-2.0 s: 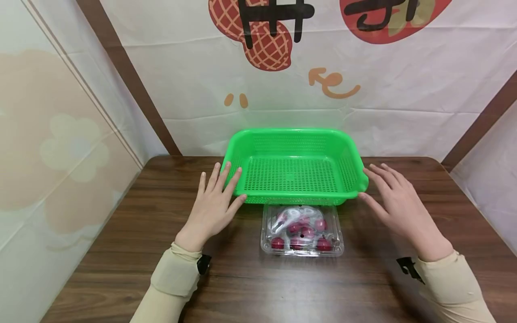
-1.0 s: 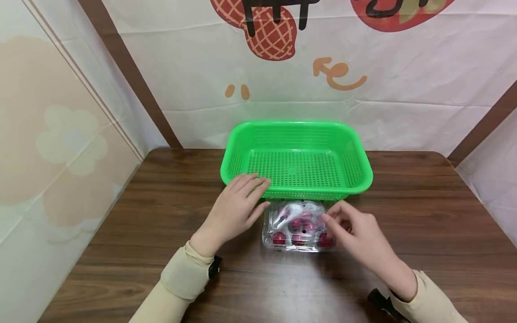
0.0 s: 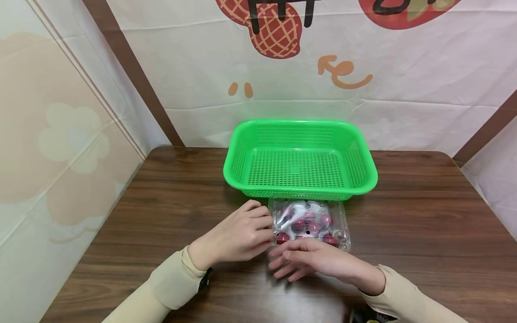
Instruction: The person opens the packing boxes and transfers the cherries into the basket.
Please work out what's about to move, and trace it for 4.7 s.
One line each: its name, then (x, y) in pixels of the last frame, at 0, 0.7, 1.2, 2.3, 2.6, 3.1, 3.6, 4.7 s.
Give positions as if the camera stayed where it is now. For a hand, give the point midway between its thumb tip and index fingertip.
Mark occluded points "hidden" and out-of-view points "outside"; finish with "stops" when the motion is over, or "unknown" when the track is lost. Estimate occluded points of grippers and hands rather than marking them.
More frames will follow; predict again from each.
right hand: (265, 254) (254, 263) (259, 254) (262, 254) (262, 253) (262, 254) (261, 254) (271, 261)

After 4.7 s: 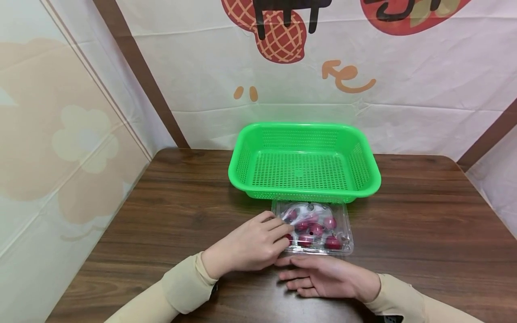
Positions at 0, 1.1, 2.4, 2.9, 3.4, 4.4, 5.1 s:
left hand: (273, 244) (325, 253) (340, 247) stops
right hand: (274, 261) (328, 264) (343, 246) stops

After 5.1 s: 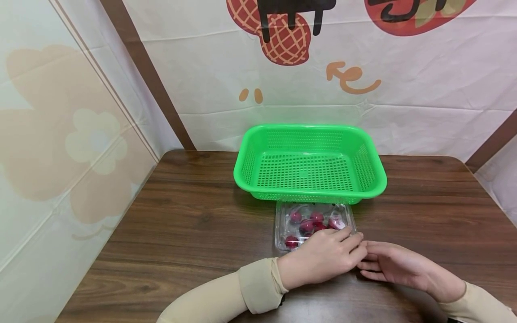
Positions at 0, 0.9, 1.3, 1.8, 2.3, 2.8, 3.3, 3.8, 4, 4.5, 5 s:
clear plastic clamshell box: (315, 227) (318, 229) (320, 231) (323, 234) (325, 239) (329, 245) (330, 247) (331, 250) (331, 251) (329, 251) (325, 250)
dark red cherry: (320, 227) hidden hidden hidden (331, 246) stops
left hand: (347, 247) (323, 239) (326, 234) (328, 229) (324, 226) (319, 218) (311, 213) (304, 210) (300, 208) (295, 209) (287, 207)
right hand: (348, 247) (348, 249) (353, 248) (356, 250) (360, 252) (364, 251) (366, 250) (367, 247) (364, 244) (360, 238) (357, 233)

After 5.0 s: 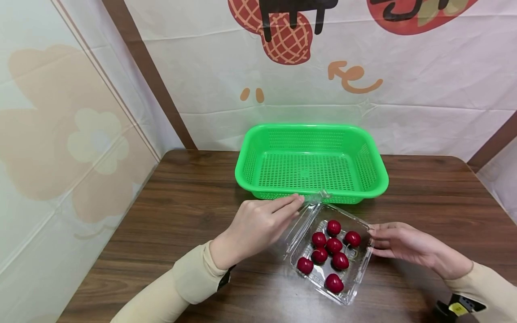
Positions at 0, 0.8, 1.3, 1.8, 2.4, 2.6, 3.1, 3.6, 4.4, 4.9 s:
clear plastic clamshell box: (327, 250) (316, 248) (310, 249) (306, 250) (303, 249) (301, 247) (299, 244) (300, 241) stops
dark red cherry: (334, 246) (337, 249) (337, 248) (335, 248) (333, 246) (331, 244) (329, 241) (328, 236) (327, 232) (327, 232)
left hand: (289, 207) (267, 209) (256, 214) (247, 217) (235, 221) (232, 224) (227, 228) (227, 227) (232, 227) (236, 227)
right hand: (358, 233) (358, 229) (355, 227) (350, 224) (345, 222) (343, 220) (341, 217) (340, 212) (341, 206) (341, 206)

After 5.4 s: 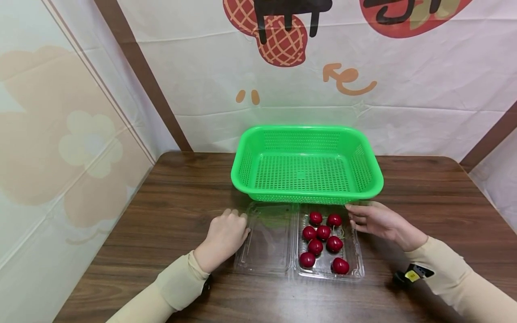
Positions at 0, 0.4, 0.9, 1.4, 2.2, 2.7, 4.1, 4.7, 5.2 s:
left hand: (234, 227) (237, 223) (259, 217) (276, 222) (284, 226) stops

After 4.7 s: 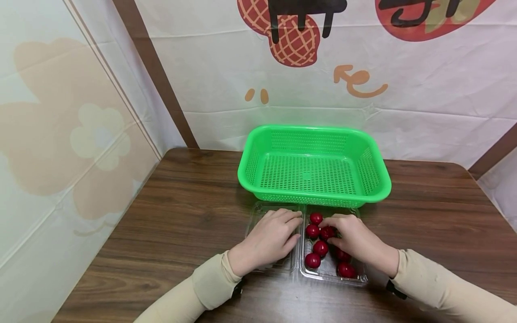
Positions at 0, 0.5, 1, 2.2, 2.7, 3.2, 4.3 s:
dark red cherry: (327, 233) (328, 230) (327, 225) (329, 205) (330, 189) (325, 175) (307, 152)
right hand: (313, 233) (313, 229) (314, 224) (316, 205) (315, 191) (311, 178) (294, 155)

